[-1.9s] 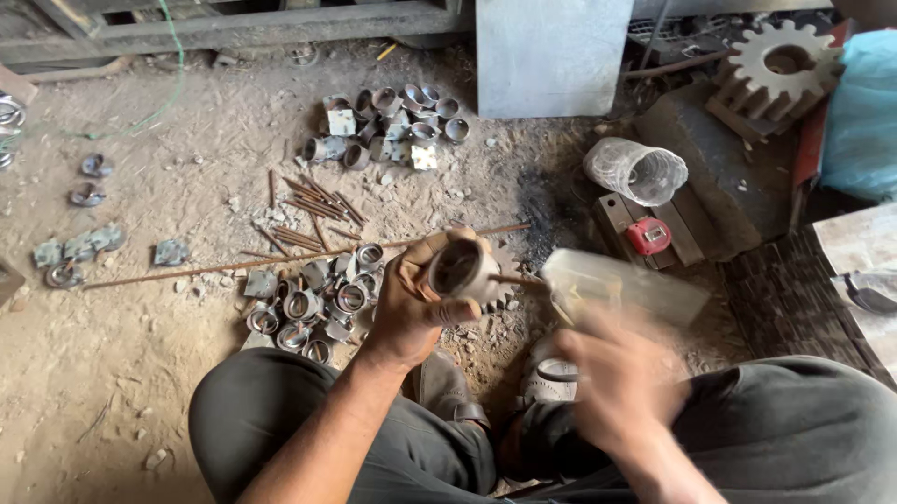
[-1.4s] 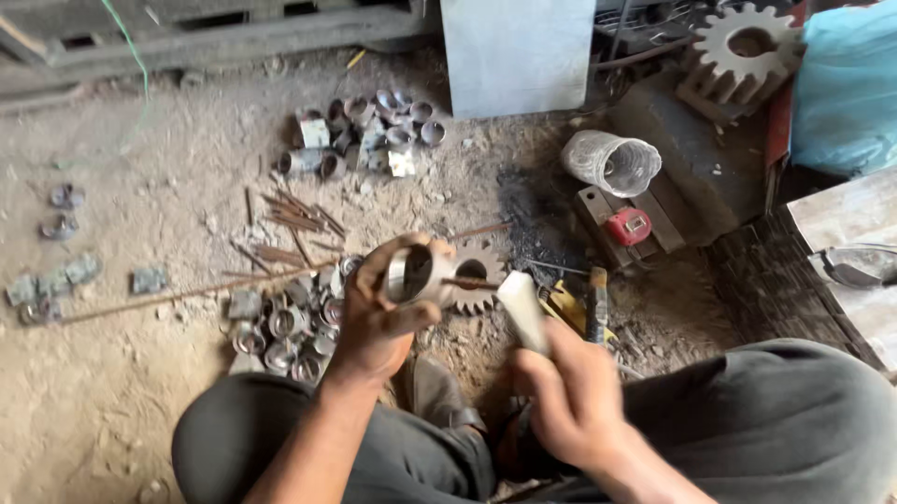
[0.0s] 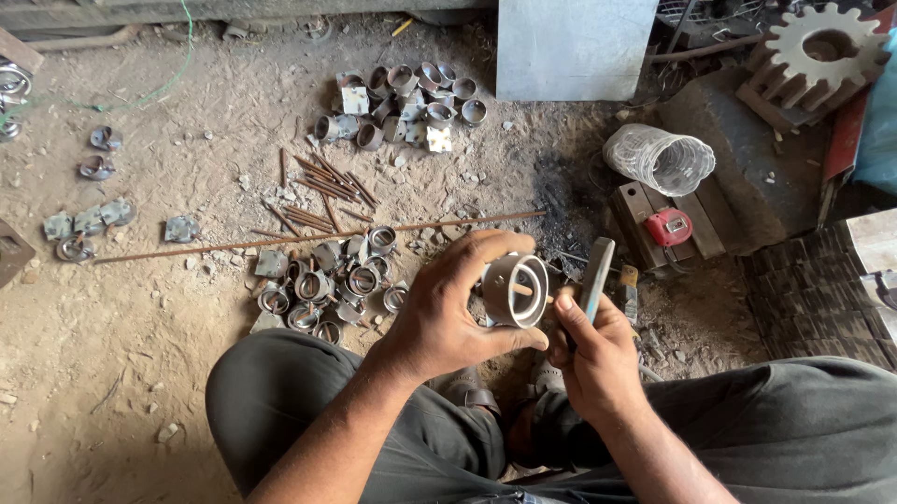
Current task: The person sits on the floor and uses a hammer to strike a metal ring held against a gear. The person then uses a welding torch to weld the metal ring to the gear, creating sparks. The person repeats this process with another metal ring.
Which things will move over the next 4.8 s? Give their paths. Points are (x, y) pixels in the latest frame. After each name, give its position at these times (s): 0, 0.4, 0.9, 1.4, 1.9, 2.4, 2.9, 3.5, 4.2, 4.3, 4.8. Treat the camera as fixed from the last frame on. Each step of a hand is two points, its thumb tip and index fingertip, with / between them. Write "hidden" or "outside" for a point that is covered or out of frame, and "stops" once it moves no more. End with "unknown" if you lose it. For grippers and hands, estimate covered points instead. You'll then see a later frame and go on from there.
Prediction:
metal ring with cross pin: (514, 290) (528, 292) (536, 270) (479, 247) (485, 253) (482, 256) (480, 255) (480, 256) (478, 255) (479, 254) (490, 257)
flat steel bar tool: (594, 280) (576, 280) (562, 280) (544, 282) (512, 268) (502, 272) (507, 265) (508, 260) (500, 268) (510, 259) (518, 251)
left hand: (546, 345)/(524, 243) (552, 345)/(537, 239) (523, 280)/(524, 256) (480, 251)/(471, 235) (479, 260)/(475, 240) (481, 262)/(478, 246) (479, 261)/(474, 241) (481, 263)/(473, 249) (479, 264)/(472, 248) (480, 258)/(471, 241) (486, 266)/(479, 252)
right hand: (566, 298)/(560, 301) (549, 297)/(535, 288) (535, 288)/(531, 284) (537, 291)/(528, 294) (513, 263)/(504, 290) (499, 281)/(498, 295) (517, 284)/(510, 291) (516, 276)/(508, 287) (514, 276)/(507, 299) (523, 277)/(513, 291) (517, 274)/(511, 291)

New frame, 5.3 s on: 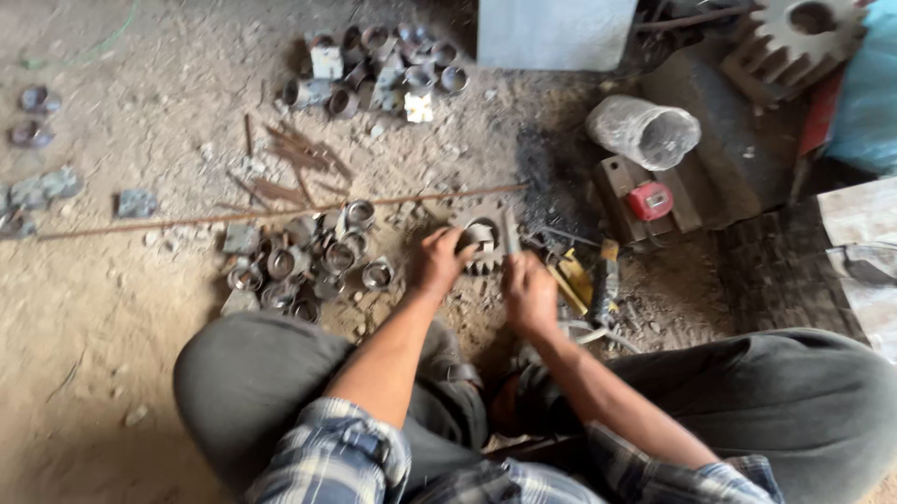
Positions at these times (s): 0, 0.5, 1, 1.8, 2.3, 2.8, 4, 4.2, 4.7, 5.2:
flat steel bar tool: (512, 237) (486, 240) (486, 251) (494, 247) (537, 231) (499, 219) (514, 224) (545, 187) (516, 233) (535, 210)
left hand: (473, 246)/(463, 230) (477, 247)/(465, 232) (480, 249)/(470, 242) (481, 247)/(471, 238) (479, 245)/(466, 235) (485, 249)/(471, 247) (473, 234)/(468, 229) (473, 240)/(462, 228) (471, 239)/(457, 230) (474, 242)/(466, 234)
right hand: (515, 255)/(507, 275) (493, 261)/(497, 280) (490, 266)/(499, 274) (491, 268)/(499, 273) (510, 236)/(519, 226) (487, 228)/(487, 227) (498, 223)/(511, 213) (530, 201)/(542, 193) (503, 223)/(516, 213) (514, 214)/(523, 206)

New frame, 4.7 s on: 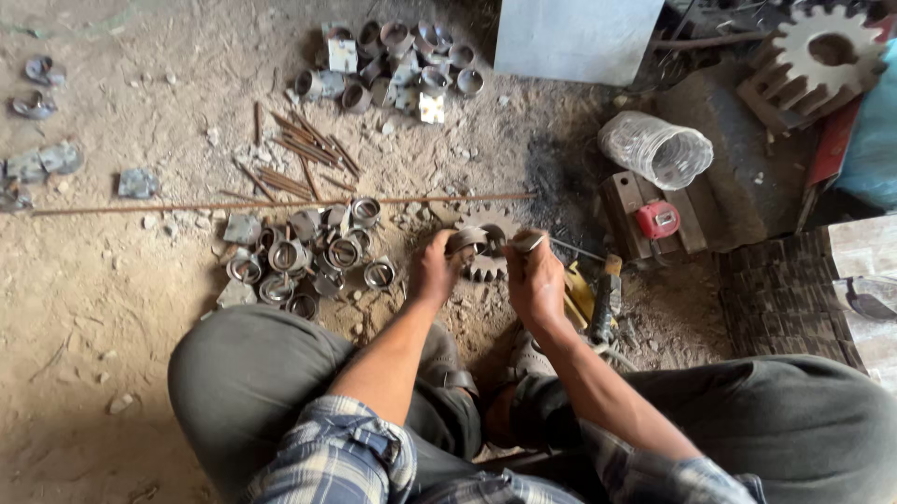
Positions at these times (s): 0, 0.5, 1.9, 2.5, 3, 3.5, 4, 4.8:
metal ring with cross pin: (468, 244) (477, 246) (530, 245) (489, 239) (497, 241) (492, 243) (498, 242) (502, 242)
flat steel bar tool: (523, 244) (544, 222) (588, 227) (623, 206) (546, 206) (526, 225) (535, 208) (570, 200)
left hand: (473, 246)/(460, 236) (477, 249)/(469, 241) (533, 263)/(535, 213) (483, 241)/(480, 229) (490, 241)/(492, 230) (495, 247)/(491, 236) (501, 256)/(494, 235) (509, 254)/(495, 239)
right hand: (509, 233)/(524, 224) (522, 225)/(532, 218) (572, 224)/(589, 242) (615, 192)/(602, 199) (538, 198)/(538, 196) (518, 224)/(521, 223) (525, 205)/(521, 207) (558, 194)/(557, 193)

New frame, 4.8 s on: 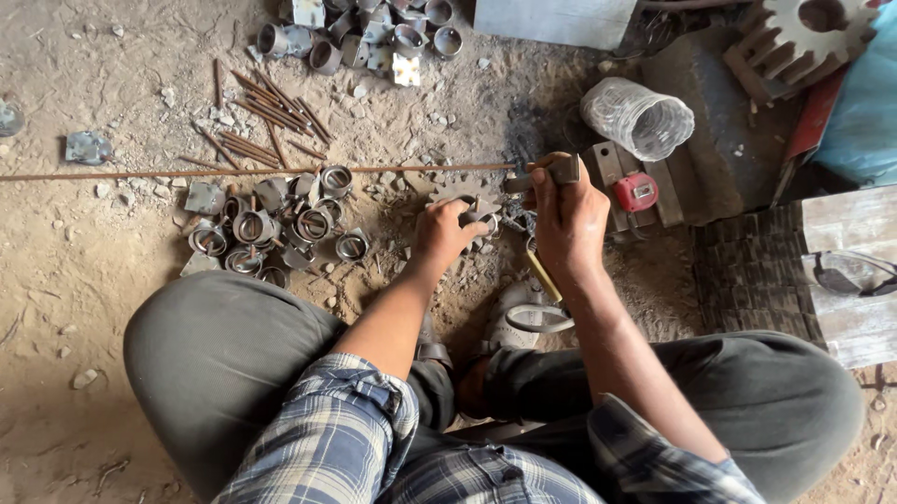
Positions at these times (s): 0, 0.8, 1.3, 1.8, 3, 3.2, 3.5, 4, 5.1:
metal ring with cross pin: (479, 216) (479, 223) (481, 216) (482, 218) (482, 218) (482, 218) (488, 217) (477, 214) (479, 188)
flat steel bar tool: (551, 174) (510, 195) (557, 148) (558, 176) (520, 200) (556, 170) (560, 174) (577, 155) (582, 189)
left hand: (486, 229)/(472, 213) (489, 235)/(469, 223) (489, 228)/(473, 215) (491, 228)/(470, 216) (492, 233)/(471, 226) (490, 234)/(470, 223) (494, 230)/(474, 217) (489, 229)/(475, 215) (465, 186)/(468, 183)
right hand: (538, 166)/(538, 165) (501, 180)/(499, 179) (525, 165)/(517, 167) (532, 173)/(528, 169) (510, 189)/(517, 179) (527, 184)/(531, 179) (521, 181)/(522, 177) (543, 163)/(551, 155) (580, 188)/(578, 190)

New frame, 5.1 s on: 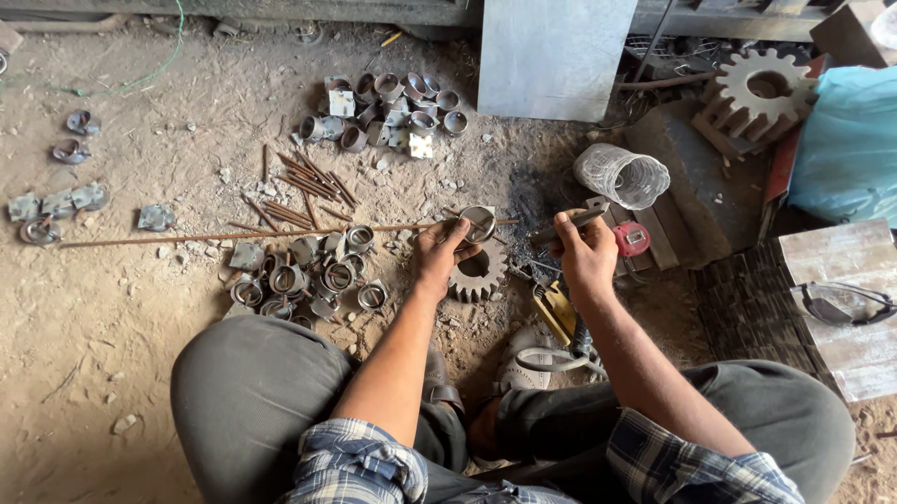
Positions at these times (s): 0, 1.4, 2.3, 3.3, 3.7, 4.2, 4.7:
metal ring with cross pin: (476, 224) (500, 264) (456, 263) (452, 261) (455, 255) stops
flat steel bar tool: (575, 223) (469, 322) stops
yellow and black welding electrode holder: (583, 330) (583, 330) (589, 312) (557, 297) (546, 298) (537, 295) (536, 291)
left hand: (464, 223)/(467, 221) (483, 268)/(484, 262) (448, 263)/(438, 261) (463, 279)/(449, 246) (461, 272)/(449, 239) stops
right hand: (561, 214)/(561, 217) (609, 240)/(598, 240) (592, 294)/(588, 309) (543, 288)/(549, 289) (532, 295)/(540, 300) (524, 298)/(536, 299) (523, 292)/(536, 294)

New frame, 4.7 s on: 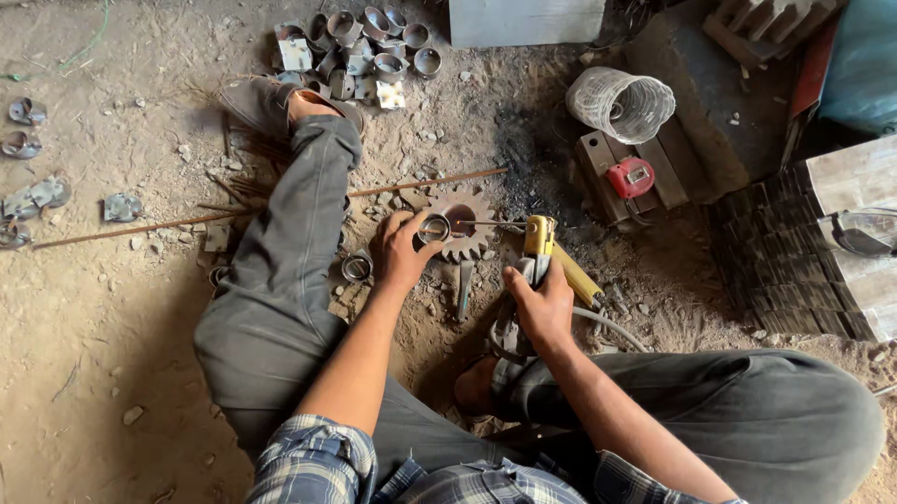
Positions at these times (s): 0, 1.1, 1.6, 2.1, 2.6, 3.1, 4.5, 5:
metal ring with cross pin: (435, 228) (436, 228) (435, 227) (431, 229) (432, 224) (436, 229) (514, 213) (517, 216)
yellow and black welding electrode holder: (534, 256) (536, 254) (530, 254) (529, 255) (553, 236) (560, 231) (602, 230) (606, 231)
left hand: (440, 247)/(427, 213) (438, 247)/(418, 218) (436, 247)/(416, 217) (434, 241)/(419, 216) (434, 241)/(415, 211) (443, 253)/(426, 208) (523, 257)/(470, 174) (526, 266)/(467, 174)
right hand: (510, 271)/(528, 268) (513, 273)/(528, 268) (508, 271)/(528, 260) (506, 271)/(523, 265) (528, 252)/(542, 243) (529, 249)/(547, 244) (566, 237)/(579, 239) (567, 240)/(579, 240)

